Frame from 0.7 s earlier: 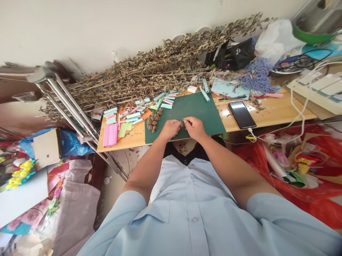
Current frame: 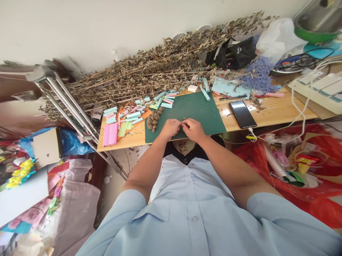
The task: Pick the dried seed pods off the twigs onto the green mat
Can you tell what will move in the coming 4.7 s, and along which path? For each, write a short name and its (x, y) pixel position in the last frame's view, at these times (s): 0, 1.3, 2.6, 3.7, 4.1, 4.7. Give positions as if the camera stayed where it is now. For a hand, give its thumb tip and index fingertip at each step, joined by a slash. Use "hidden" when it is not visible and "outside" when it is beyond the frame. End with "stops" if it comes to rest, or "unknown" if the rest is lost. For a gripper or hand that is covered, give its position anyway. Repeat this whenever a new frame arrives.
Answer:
left hand: (180, 125)/(180, 127) (181, 123)/(181, 126) (181, 124)/(182, 126) (177, 114)/(174, 122) (170, 116)/(170, 125) (168, 117)/(169, 124)
right hand: (183, 125)/(181, 125) (183, 123)/(179, 122) (184, 122)/(181, 124) (186, 120)/(185, 121) (185, 121)/(186, 123) (175, 135)/(173, 134)

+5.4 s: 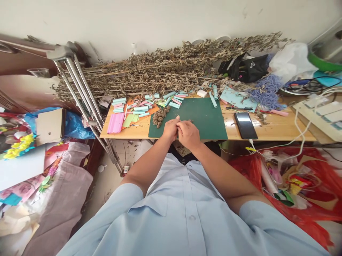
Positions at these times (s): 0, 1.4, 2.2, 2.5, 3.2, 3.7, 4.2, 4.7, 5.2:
left hand: (180, 114)/(178, 123) (172, 109)/(173, 121) (186, 117)/(183, 123) (188, 121)/(186, 124) stops
right hand: (180, 127)/(176, 125) (196, 123)/(195, 121) (191, 122)/(189, 114) (190, 123)/(188, 116) (189, 123)/(186, 119) (189, 124)/(185, 124) (189, 124)/(186, 125) (191, 122)/(188, 123) (189, 124)/(185, 123)

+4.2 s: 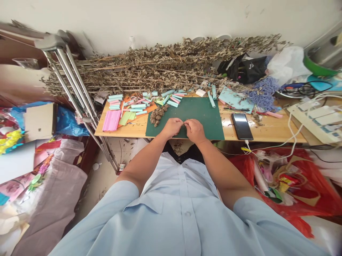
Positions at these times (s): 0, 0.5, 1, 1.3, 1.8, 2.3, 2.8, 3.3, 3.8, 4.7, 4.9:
left hand: (184, 124)/(182, 126) (184, 123)/(184, 125) (184, 122)/(183, 125) (184, 124)/(183, 125) (183, 125)/(183, 127) (185, 122)/(184, 124) (186, 119)/(184, 125) (186, 119)/(185, 122) (180, 113)/(177, 121) (180, 114)/(175, 123) (182, 116)/(177, 125)
right hand: (187, 124)/(183, 125) (189, 122)/(186, 122) (187, 124)/(183, 123) (186, 123)/(183, 123) (186, 125)/(185, 126) (192, 119)/(190, 119) (194, 120)/(189, 117) (191, 119)/(190, 117) (190, 120)/(187, 118) (183, 127)/(188, 113) (187, 119)/(190, 112)

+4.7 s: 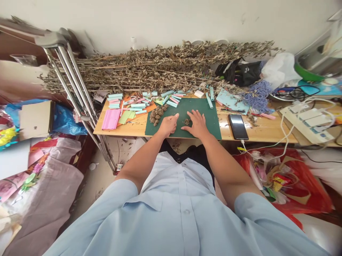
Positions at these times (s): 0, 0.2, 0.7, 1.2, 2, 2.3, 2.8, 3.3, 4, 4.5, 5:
small clump of dried plant sprigs: (187, 122) (187, 122) (181, 119) (179, 122) (180, 121) (181, 123) (183, 123) (182, 124) stops
left hand: (179, 113)/(174, 123) (181, 116)/(177, 124) (182, 112)/(182, 119) (179, 118)/(179, 116) (184, 124)/(180, 126) (183, 125)/(179, 127) (184, 126)/(180, 127) (182, 128)/(180, 129) stops
right hand: (182, 127)/(187, 113) (186, 119)/(189, 112) (185, 121)/(183, 119) (190, 119)/(187, 117) (184, 122)/(180, 118) (183, 123)/(180, 123) (187, 121)/(184, 122) (184, 125)/(180, 125) stops

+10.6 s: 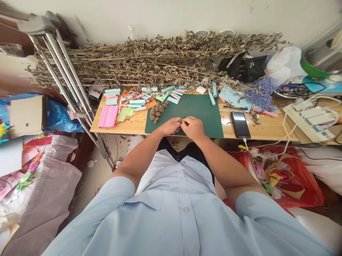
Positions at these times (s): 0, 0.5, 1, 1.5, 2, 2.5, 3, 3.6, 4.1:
small clump of dried plant sprigs: (181, 123) (182, 122) (184, 123) (182, 123) (183, 123) (181, 123) (187, 120) (183, 122) (182, 123)
left hand: (182, 127)/(180, 125) (183, 127)/(181, 126) (182, 127)/(181, 127) (182, 128)/(181, 128) (183, 128)/(181, 127) (183, 129)/(181, 126) (185, 121)/(181, 121) (187, 116)/(183, 120) (184, 119)/(183, 119)

